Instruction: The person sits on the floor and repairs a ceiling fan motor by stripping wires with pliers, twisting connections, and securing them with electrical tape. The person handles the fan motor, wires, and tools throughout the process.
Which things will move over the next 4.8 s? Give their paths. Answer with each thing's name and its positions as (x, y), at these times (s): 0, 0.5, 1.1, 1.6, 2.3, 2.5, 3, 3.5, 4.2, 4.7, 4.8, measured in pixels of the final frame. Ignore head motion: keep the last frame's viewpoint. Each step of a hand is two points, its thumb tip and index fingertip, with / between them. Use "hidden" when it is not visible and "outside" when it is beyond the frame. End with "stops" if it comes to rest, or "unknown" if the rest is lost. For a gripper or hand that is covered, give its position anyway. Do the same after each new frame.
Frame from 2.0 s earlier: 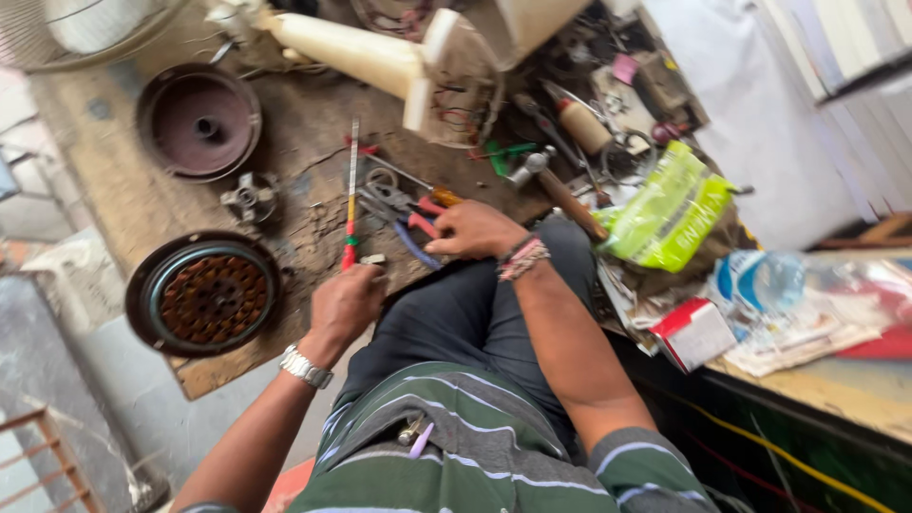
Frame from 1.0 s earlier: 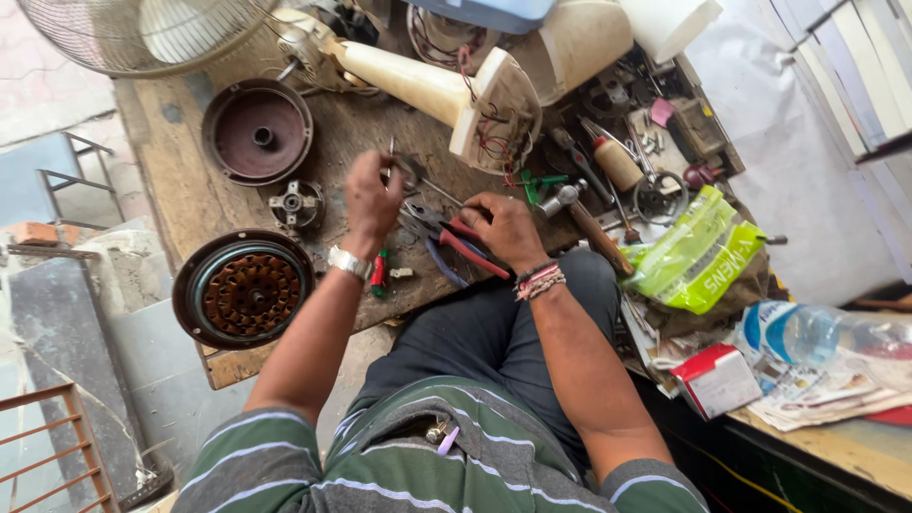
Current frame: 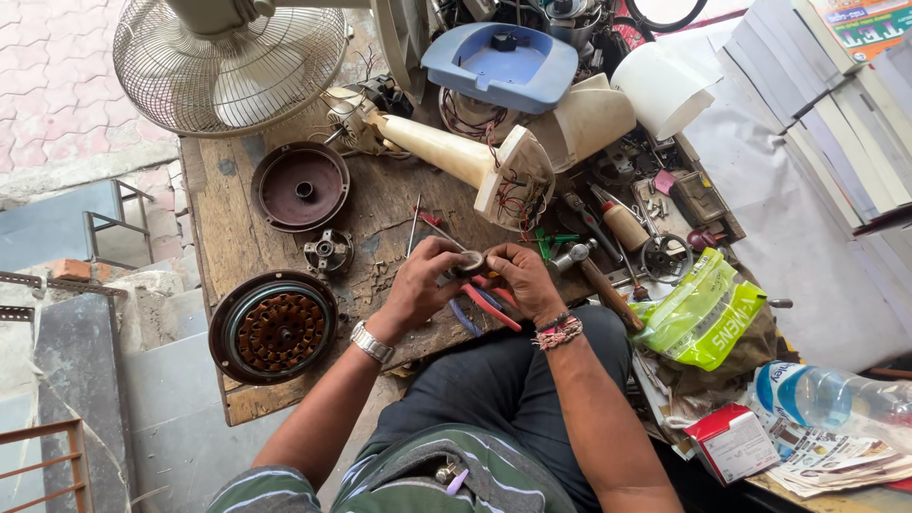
black electrical tape roll: (469, 261) (458, 249) (463, 254) (430, 252) hidden hidden hidden hidden (426, 253) hidden hidden
strip of black electrical tape: hidden hidden hidden (475, 255) (478, 262) (478, 264) (480, 269) (547, 242) (561, 233) (570, 228) (577, 225)
left hand: (464, 284)/(462, 262) (465, 267)/(453, 260) (462, 270)/(451, 267) (443, 260)/(429, 260) (468, 277)/(462, 268) (466, 280)/(463, 275) (461, 258)/(451, 263) (435, 253)/(430, 207) (519, 261)/(525, 244) (530, 229)/(522, 226) (535, 215)/(527, 222)
right hand: (493, 258)/(486, 258) (490, 252)/(485, 249) (490, 258)/(486, 256) (510, 251)/(497, 257) (466, 292)/(471, 261) (470, 283)/(470, 271) (477, 291)/(479, 289) (539, 252)/(546, 232) (551, 242)/(568, 222) (556, 238)/(578, 219) (563, 234)/(585, 215)

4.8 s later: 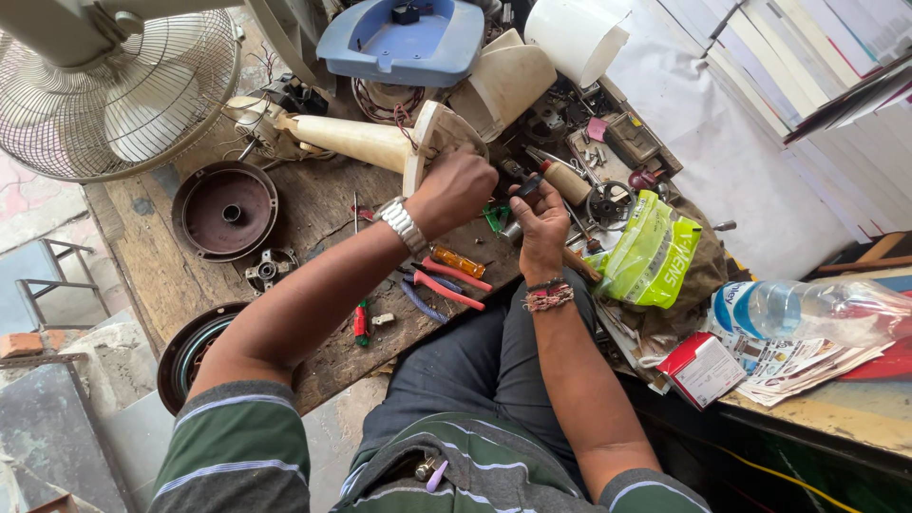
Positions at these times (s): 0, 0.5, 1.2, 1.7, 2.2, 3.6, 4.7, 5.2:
strip of black electrical tape: (526, 187) (508, 193) (508, 198) (523, 181) (513, 177) (495, 193) (510, 184) hidden
right hand: (514, 200)/(532, 175) (493, 204)/(507, 183) (497, 204)/(511, 186) (515, 192)/(535, 166) (500, 190)/(522, 161) (489, 200)/(495, 192) (509, 186)/(511, 183) (492, 199)/(490, 196)

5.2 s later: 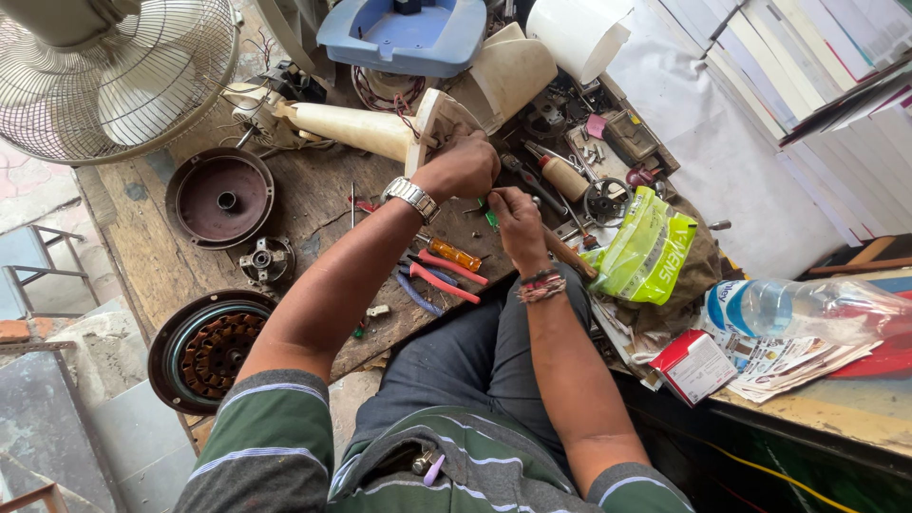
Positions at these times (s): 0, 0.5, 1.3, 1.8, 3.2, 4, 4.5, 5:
left hand: (482, 184)/(484, 187) (484, 169)/(485, 175) (481, 180)/(487, 186) (483, 172)/(488, 179) (486, 182)/(489, 187) (481, 190)/(486, 192) (500, 246)/(519, 233) (461, 369)/(477, 355)
right hand: (489, 194)/(487, 192) (493, 195)/(507, 185) (492, 198)/(491, 197) (503, 198)/(509, 186) (493, 196)/(493, 186) (491, 201)/(491, 195) (476, 215)/(477, 204) (479, 210)/(483, 207)

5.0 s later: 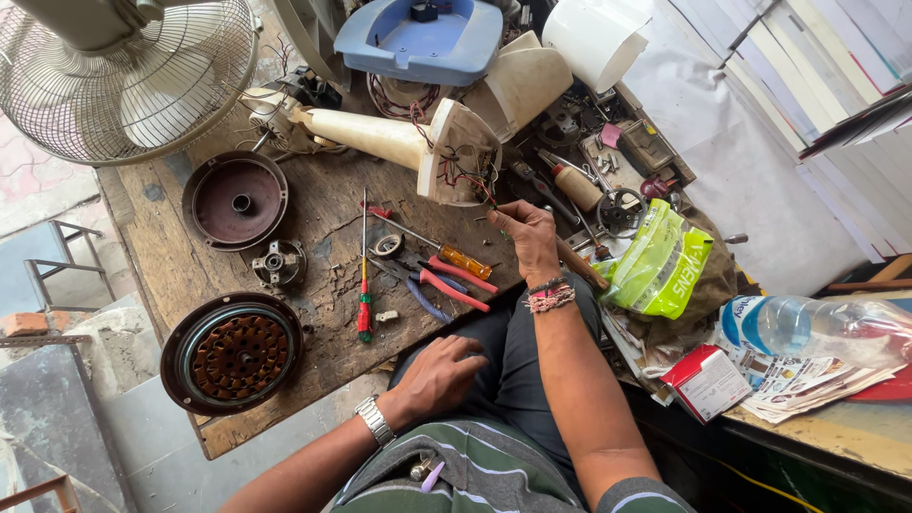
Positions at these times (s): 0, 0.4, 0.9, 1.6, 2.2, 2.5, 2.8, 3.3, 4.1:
cream fan stand with motor and wires: (380, 137) (380, 137) (380, 137) (388, 141) (400, 143) (449, 148) (490, 163) (523, 161) (511, 160)
screwdriver with red and green handle: (363, 274) (363, 274) (363, 274) (363, 274) (363, 274) (363, 274) (355, 301) (335, 318) (335, 318)
left hand: (468, 376)/(485, 362) (456, 327)/(466, 313) (300, 179)/(284, 166) (267, 143)/(269, 146) (283, 165)/(292, 169) (324, 187)/(333, 191) (371, 230)/(380, 235) (416, 239)/(419, 246) (412, 252)/(406, 241)
right hand: (490, 217)/(494, 213) (490, 211)/(498, 203) (546, 188)/(550, 188) (450, 218)/(465, 202) (481, 212)/(482, 203) (537, 197)/(545, 196) (599, 189)/(610, 188) (608, 204)/(630, 191) (495, 227)/(490, 223)

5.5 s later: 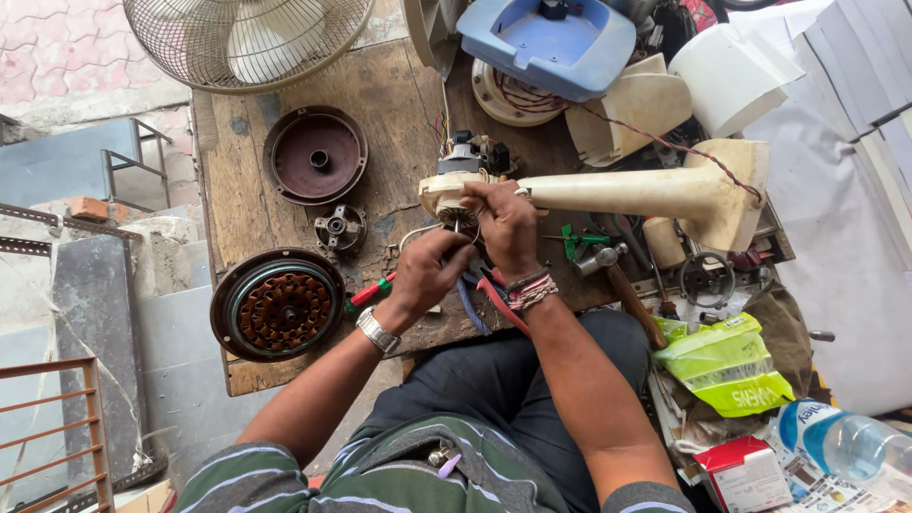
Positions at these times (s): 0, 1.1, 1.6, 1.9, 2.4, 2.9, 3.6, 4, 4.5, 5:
left hand: (471, 251)/(466, 244) (460, 239)/(460, 236) (462, 214)/(452, 203) (466, 204)/(462, 189) (513, 180)/(509, 167) (501, 236)/(498, 203) (443, 131)/(438, 120) (436, 146)/(433, 144) (457, 133)/(456, 133) (453, 133)/(449, 128)
right hand: (467, 198)/(469, 186) (529, 189)/(543, 186) (478, 219)/(477, 207) (483, 218)/(483, 206) (464, 204)/(468, 182) (514, 172)/(514, 168) (482, 173)/(485, 166) (482, 172)/(488, 168) stops

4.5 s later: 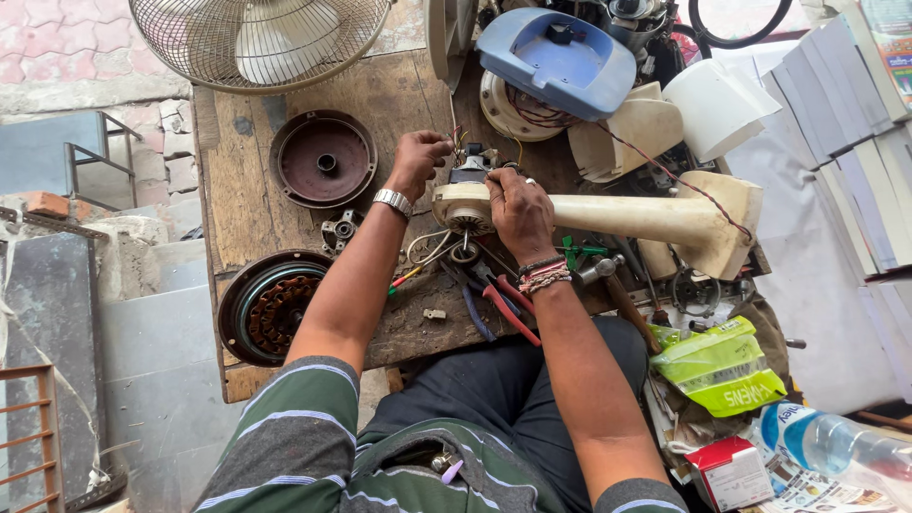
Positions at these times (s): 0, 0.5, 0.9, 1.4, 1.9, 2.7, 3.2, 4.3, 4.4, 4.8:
left hand: (452, 145)/(450, 144) (448, 144)/(444, 140) (452, 151)/(457, 145) (433, 143)/(436, 138) (451, 144)/(442, 144) (436, 152)/(432, 165) (428, 185)/(426, 182) (426, 167)/(427, 169) (427, 168)/(428, 170) (426, 173)/(434, 165)
right hand: (487, 181)/(493, 178) (486, 183)/(492, 179) (482, 186)/(486, 180) (475, 188)/(481, 182) (476, 189)/(480, 182) (478, 191)/(479, 181) (437, 178)/(440, 172) stops

